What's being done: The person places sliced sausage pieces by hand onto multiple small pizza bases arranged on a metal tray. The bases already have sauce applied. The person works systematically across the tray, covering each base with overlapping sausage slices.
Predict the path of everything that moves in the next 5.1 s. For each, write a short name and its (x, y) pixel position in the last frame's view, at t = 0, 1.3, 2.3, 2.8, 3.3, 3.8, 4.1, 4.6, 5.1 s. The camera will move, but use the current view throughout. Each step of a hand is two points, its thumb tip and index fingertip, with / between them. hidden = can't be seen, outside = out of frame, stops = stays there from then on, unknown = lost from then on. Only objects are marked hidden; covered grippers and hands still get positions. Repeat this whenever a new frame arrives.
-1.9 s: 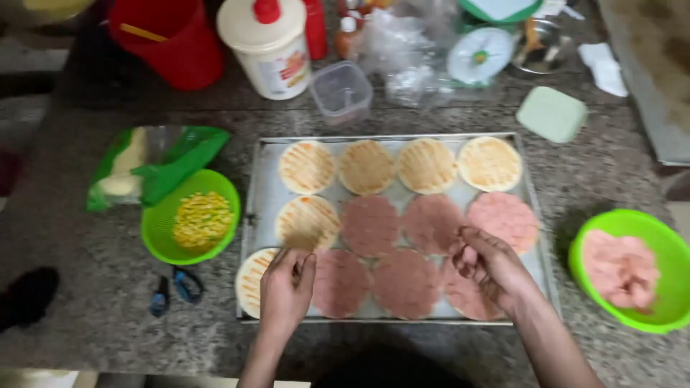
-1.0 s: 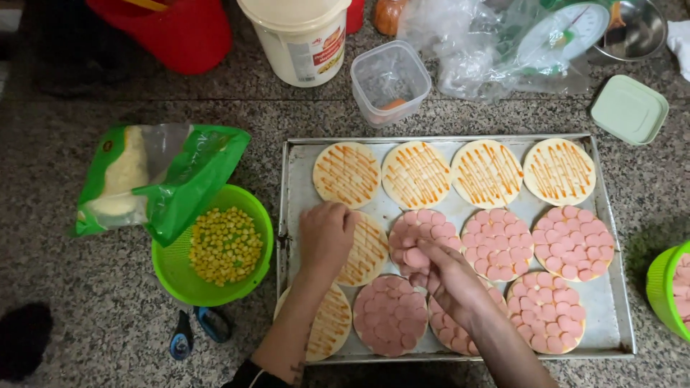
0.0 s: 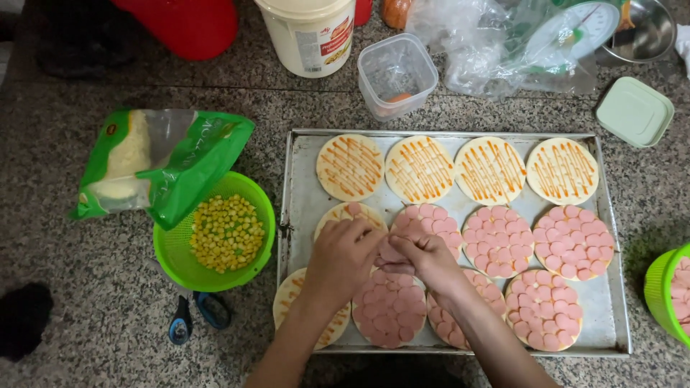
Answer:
left hand: (378, 241)/(383, 238) (360, 222)/(356, 225) (354, 216)/(341, 225) (351, 240)/(353, 228) (354, 235)/(359, 223) (381, 243)/(377, 243) (377, 244)/(374, 244) (371, 249)/(375, 248) (370, 250)/(375, 249)
right hand: (390, 238)/(383, 247) (399, 236)/(394, 238) (393, 233)/(388, 240) (395, 236)/(389, 242) (394, 237)/(389, 243) (388, 238)/(386, 245) (391, 239)/(388, 248) (384, 241)/(381, 250) (385, 240)/(383, 253)

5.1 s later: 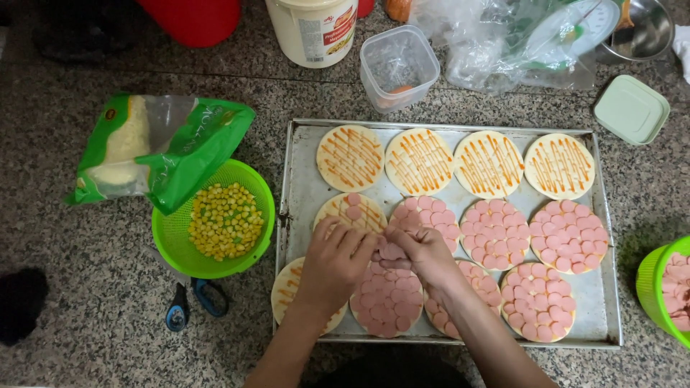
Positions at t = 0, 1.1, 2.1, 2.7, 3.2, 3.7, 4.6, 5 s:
left hand: (369, 237)/(375, 236) (361, 238)/(360, 241) (352, 223)/(343, 232) (340, 240)/(338, 240) (354, 238)/(344, 246) (352, 235)/(344, 245) (339, 249)/(333, 253) (354, 254)/(347, 257)
right hand: (384, 229)/(382, 242) (389, 222)/(382, 237) (396, 230)/(393, 232) (383, 244)/(379, 246) (395, 249)/(396, 243) (392, 245)/(389, 240) (392, 246)/(388, 256) (396, 244)/(391, 244)

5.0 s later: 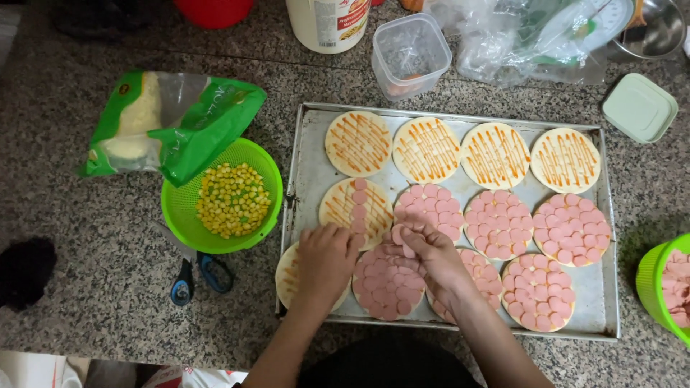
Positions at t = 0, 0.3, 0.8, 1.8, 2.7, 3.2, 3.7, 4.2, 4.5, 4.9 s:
handful of pink sausage slices: (405, 239) (405, 239) (403, 234) (391, 227) (397, 213) (396, 212) (386, 221) (384, 218) stops
round pink sausage slice: hidden hidden hidden (366, 214) (347, 183) stops
left hand: (359, 237)/(353, 240) (353, 235)/(343, 240) (357, 249)/(357, 246) (371, 211)/(369, 212) (351, 177)/(338, 187) (349, 178)/(338, 187) (375, 203)/(377, 199) (339, 192)/(332, 198) (333, 190)/(326, 201) (332, 192)/(325, 201)
right hand: (402, 227)/(396, 228) (398, 226)/(395, 233) (397, 228)/(398, 229) (387, 203)/(385, 219) (391, 208)/(393, 214) (391, 205)/(396, 215) (388, 207)/(379, 214) (387, 213)/(373, 202) (388, 211)/(376, 201) (388, 202)/(390, 214)

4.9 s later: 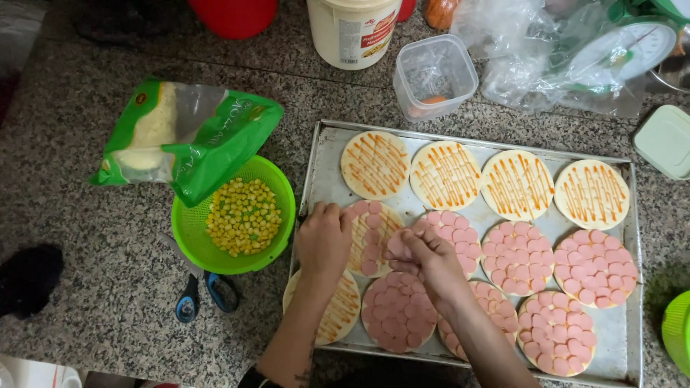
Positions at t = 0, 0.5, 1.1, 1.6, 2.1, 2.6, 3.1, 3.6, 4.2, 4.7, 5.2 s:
handful of pink sausage slices: (400, 246) (395, 250) (391, 249) (394, 251) (395, 253) (390, 264) (393, 262) (394, 261) (390, 270) (402, 271) (402, 272)
left hand: (347, 215)/(338, 224) (386, 247)/(381, 247) (370, 240)/(366, 243) (345, 226)/(338, 230) (341, 225)/(331, 234) (379, 262)/(377, 260) (345, 244)/(341, 245) (345, 240)/(331, 248) (377, 263)/(374, 256) (331, 254)/(325, 255) (346, 253)/(336, 259)
right hand: (405, 232)/(406, 245) (394, 242)/(389, 241) (389, 246)/(392, 244) (392, 245)/(391, 242) (397, 241)/(396, 244) (390, 246)/(385, 247) (387, 254)/(387, 256) (389, 258)/(387, 249) (386, 250)/(383, 257) (398, 252)/(393, 259) (398, 256)/(392, 263)

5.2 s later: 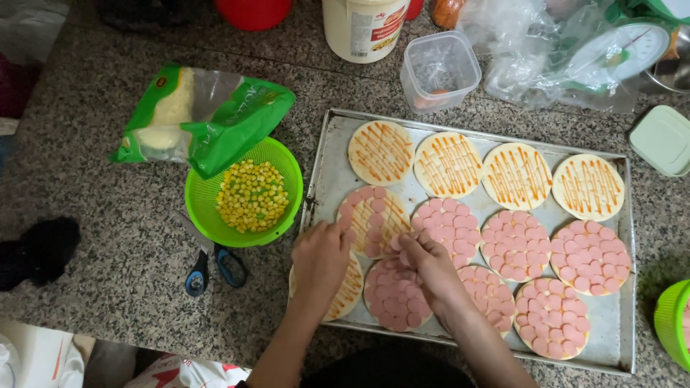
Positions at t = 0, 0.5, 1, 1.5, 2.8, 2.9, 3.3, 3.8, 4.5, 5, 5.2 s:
handful of pink sausage slices: (403, 250) (393, 252) (402, 253) (398, 253) (406, 237) (404, 235) (398, 239) hidden hidden hidden hidden
left hand: (350, 234)/(341, 240) (368, 234)/(362, 238) (356, 243)/(350, 245) (358, 237)/(350, 244) (367, 200)/(356, 205) (368, 198)/(357, 205) (385, 203)/(376, 210) (356, 215)/(350, 214) (365, 215)/(353, 223) (366, 233)/(368, 226) (407, 259)/(404, 261)
right hand: (400, 234)/(394, 242) (390, 243)/(384, 244) (403, 255)/(391, 239) (396, 251)/(392, 244) (403, 232)/(401, 228) (400, 232)/(399, 227) (400, 234)/(400, 230) (421, 223)/(399, 233) (417, 229)/(400, 231) (497, 257)/(468, 263) (602, 299)/(581, 307)

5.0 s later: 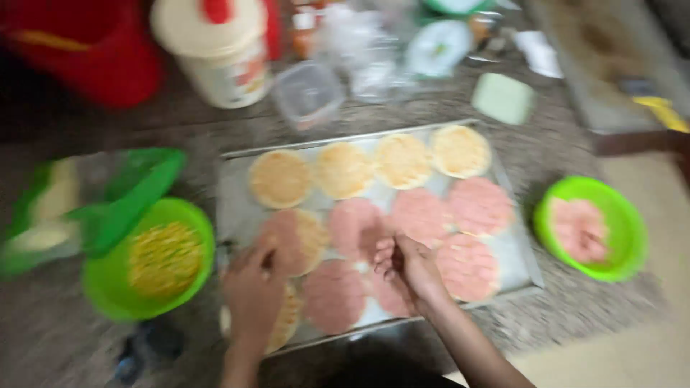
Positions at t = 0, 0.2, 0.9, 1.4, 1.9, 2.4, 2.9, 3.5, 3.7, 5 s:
handful of pink sausage slices: hidden hidden (584, 234) (610, 226) (513, 232) (387, 265) (332, 256) (322, 256) (321, 255) (320, 247)
left hand: (279, 254)/(279, 246) (323, 263)/(323, 266) (439, 274)/(432, 268) (469, 273)/(463, 273) (529, 257)/(523, 240) (382, 282)/(375, 284) (273, 258)/(273, 257) (284, 253)/(275, 266) (283, 250)/(276, 263) (272, 236)/(265, 242)
right hand: (398, 232)/(379, 247) (490, 235)/(478, 248) (576, 243)/(595, 237) (612, 223)/(599, 219) (523, 222)/(516, 227) (384, 255)/(386, 264) (329, 252)/(324, 253) (320, 239)/(319, 245) (318, 239)/(320, 244) (312, 242)/(312, 239)

